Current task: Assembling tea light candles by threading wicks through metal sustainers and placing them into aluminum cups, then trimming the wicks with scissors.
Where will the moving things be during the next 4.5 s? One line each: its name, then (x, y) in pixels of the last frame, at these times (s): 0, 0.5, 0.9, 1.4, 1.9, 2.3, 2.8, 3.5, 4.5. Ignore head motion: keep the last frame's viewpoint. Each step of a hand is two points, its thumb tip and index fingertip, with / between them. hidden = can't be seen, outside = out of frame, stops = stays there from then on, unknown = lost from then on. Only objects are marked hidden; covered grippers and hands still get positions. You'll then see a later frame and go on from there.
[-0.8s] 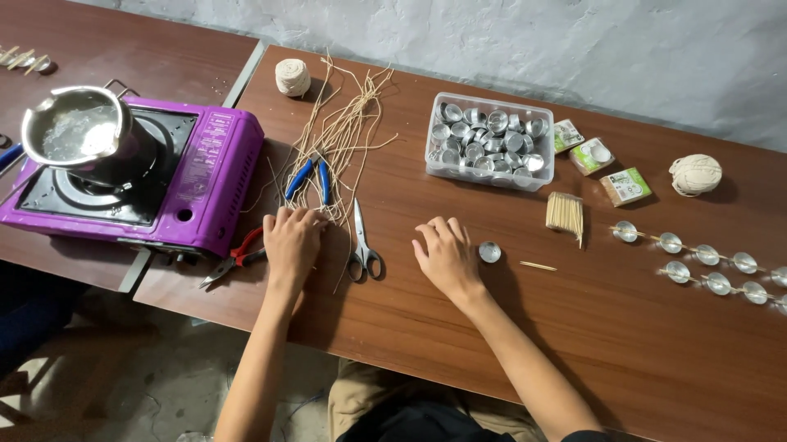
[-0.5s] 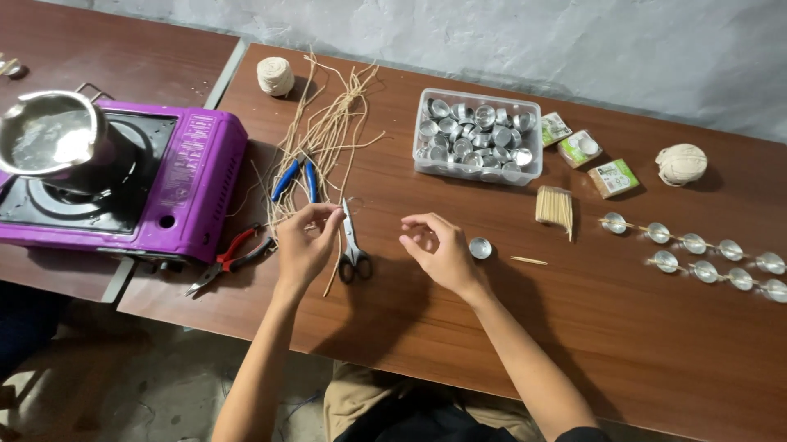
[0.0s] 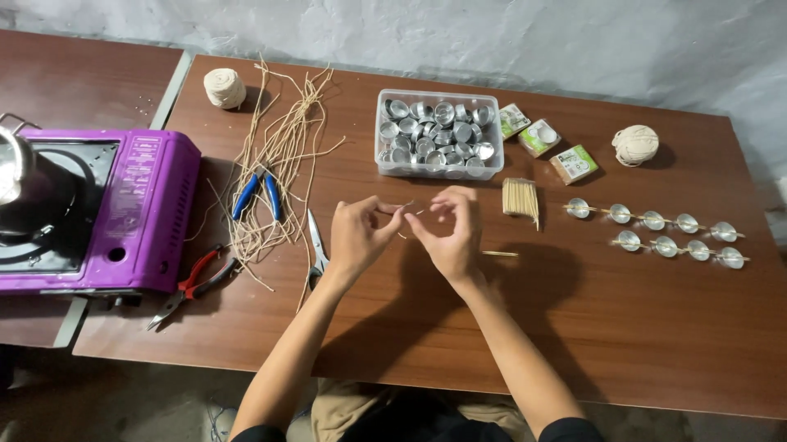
short wick piece: (409, 206) (421, 203) (414, 201) (412, 201) (421, 210) (418, 206) (419, 228) (419, 216) (395, 210)
left hand: (402, 214)/(398, 213) (418, 211)/(412, 212) (407, 212)/(406, 213) (403, 211)/(402, 211) (415, 218)/(412, 217) (409, 216)/(405, 216) (422, 220)/(421, 218) (414, 222)/(415, 219) (388, 216)/(382, 211)
right hand: (409, 212)/(436, 204) (429, 215)/(428, 211) (433, 211)/(429, 213) (428, 221)/(426, 222) (426, 225)/(419, 228) (444, 224)/(438, 209) (427, 226)/(422, 228) (427, 230)/(433, 236) (440, 225)/(437, 229)

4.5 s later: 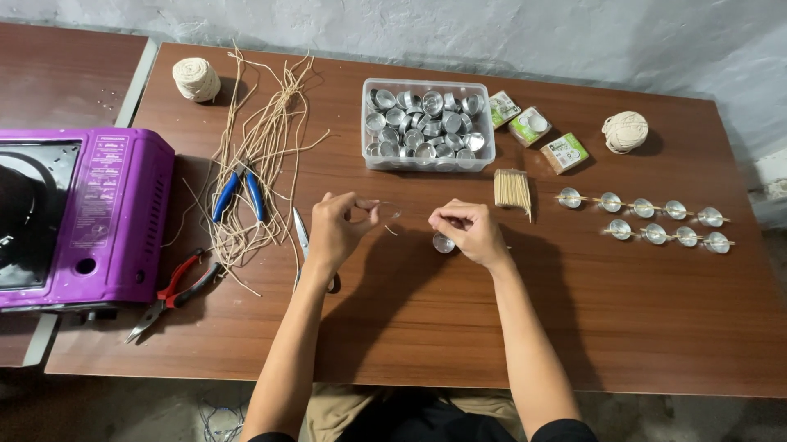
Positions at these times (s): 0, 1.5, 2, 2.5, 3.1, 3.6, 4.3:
black-handled scissors: (306, 249) (348, 267) (388, 277) (393, 275) (413, 263) stops
short wick piece: (385, 206) (316, 187) (366, 186) (328, 188) (382, 219) (390, 228) (393, 231)
long beige wick strand: (296, 262) (305, 277) (339, 251) (341, 257) (366, 279) stops
left hand: (378, 213)/(372, 208) (308, 199)/(299, 178) (352, 176)/(349, 165) (326, 184)/(320, 185) (381, 211)/(368, 212) (389, 224)/(377, 222) (394, 227)/(384, 225)
right hand: (433, 221)/(430, 225) (374, 270)/(373, 263) (407, 301)/(408, 282) (387, 311)/(390, 290) (405, 295)/(401, 269) (397, 285)/(396, 268) (396, 274)/(396, 270)

